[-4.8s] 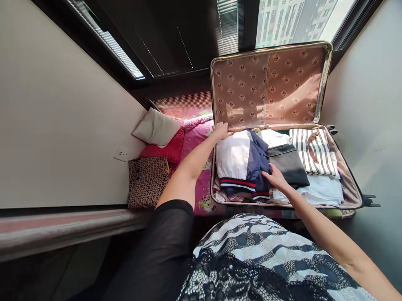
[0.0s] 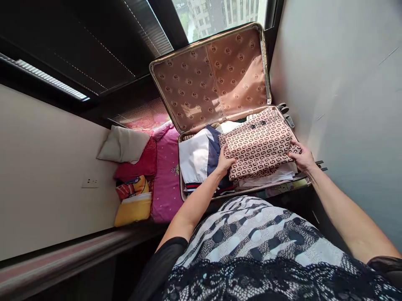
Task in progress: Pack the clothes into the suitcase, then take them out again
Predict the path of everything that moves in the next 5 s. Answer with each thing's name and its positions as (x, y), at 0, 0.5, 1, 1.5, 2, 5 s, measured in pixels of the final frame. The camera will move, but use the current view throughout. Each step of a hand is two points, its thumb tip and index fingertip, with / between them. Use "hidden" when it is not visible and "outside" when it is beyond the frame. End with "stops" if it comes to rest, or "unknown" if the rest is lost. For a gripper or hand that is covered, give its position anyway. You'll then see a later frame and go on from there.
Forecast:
beige patterned garment: (259, 146) (261, 146) (253, 149) (248, 146) (246, 146) (242, 132)
yellow cartoon blanket: (134, 205) (134, 205) (134, 205) (134, 205) (134, 205) (230, 160)
left hand: (236, 162)/(227, 145) (237, 156)/(243, 137) (232, 126)/(229, 114) (245, 163)/(243, 145) (237, 160)/(236, 146) (235, 176)/(238, 159)
right hand: (285, 153)/(289, 140) (283, 142)/(292, 120) (269, 141)/(271, 135) (259, 168)/(257, 150) (256, 169)/(252, 152) (264, 162)/(267, 150)

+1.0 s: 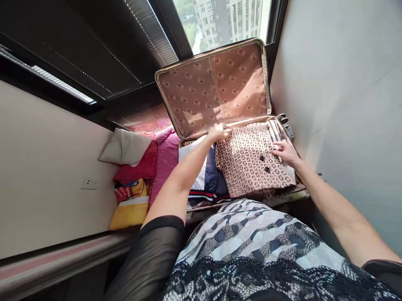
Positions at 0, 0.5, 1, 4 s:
beige patterned garment: (251, 159) (246, 156) (245, 155) (240, 142)
yellow cartoon blanket: (130, 208) (130, 208) (130, 208) (229, 168)
left hand: (231, 135)/(229, 123) (243, 172)/(242, 153) (236, 168)/(235, 154) (232, 185)/(236, 168)
right hand: (268, 151)/(270, 145) (257, 177)/(256, 159) (254, 178)/(251, 161) (262, 172)/(265, 160)

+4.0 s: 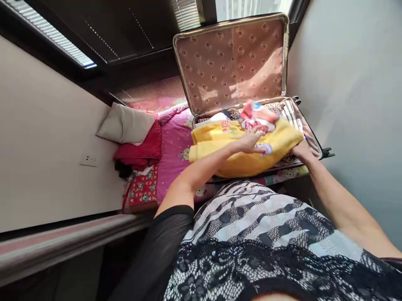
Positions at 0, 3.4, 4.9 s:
left hand: (261, 152)/(264, 137) (229, 174)/(235, 162) (231, 124)/(225, 119)

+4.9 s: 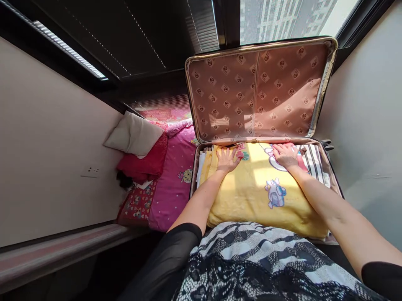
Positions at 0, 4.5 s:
right hand: (274, 148)/(273, 146) (278, 240)/(274, 235)

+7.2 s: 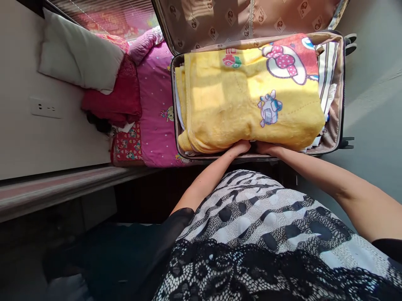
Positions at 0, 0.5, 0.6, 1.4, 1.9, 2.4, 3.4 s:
tan buckle strap: hidden (261, 153) (262, 153) (255, 151) (254, 155) (259, 145) (266, 122)
right hand: (254, 150)/(252, 150) (274, 163)/(277, 163) (275, 163)/(276, 164) (267, 157)/(259, 153) (254, 164)/(245, 153) (256, 149)/(262, 148) (258, 91)/(265, 98)

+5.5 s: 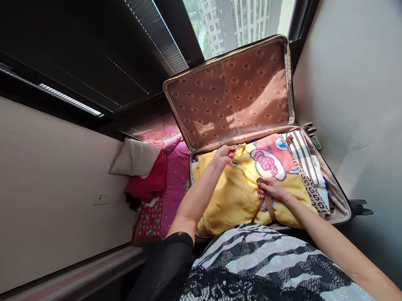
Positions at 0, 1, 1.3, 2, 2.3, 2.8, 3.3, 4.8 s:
dark suitcase with pink lining: (245, 140) (245, 140) (245, 140) (245, 140) (245, 140) (245, 140) (246, 142) (255, 164)
tan buckle strap: (235, 151) (245, 166) (245, 166) (244, 162) stops
left hand: (235, 146)/(232, 145) (253, 178)/(253, 178) (252, 174)/(253, 177) (231, 199)/(222, 186) (228, 199)/(221, 186) (243, 183)/(237, 169) (243, 187)/(236, 172) (149, 160)/(150, 157)
right hand: (257, 186)/(261, 190) (248, 179)/(253, 185) (247, 178)/(253, 187) (280, 194)/(276, 181) (282, 192)/(278, 180) (261, 130)/(258, 118) (211, 56)/(229, 54) (349, 74)/(341, 82)

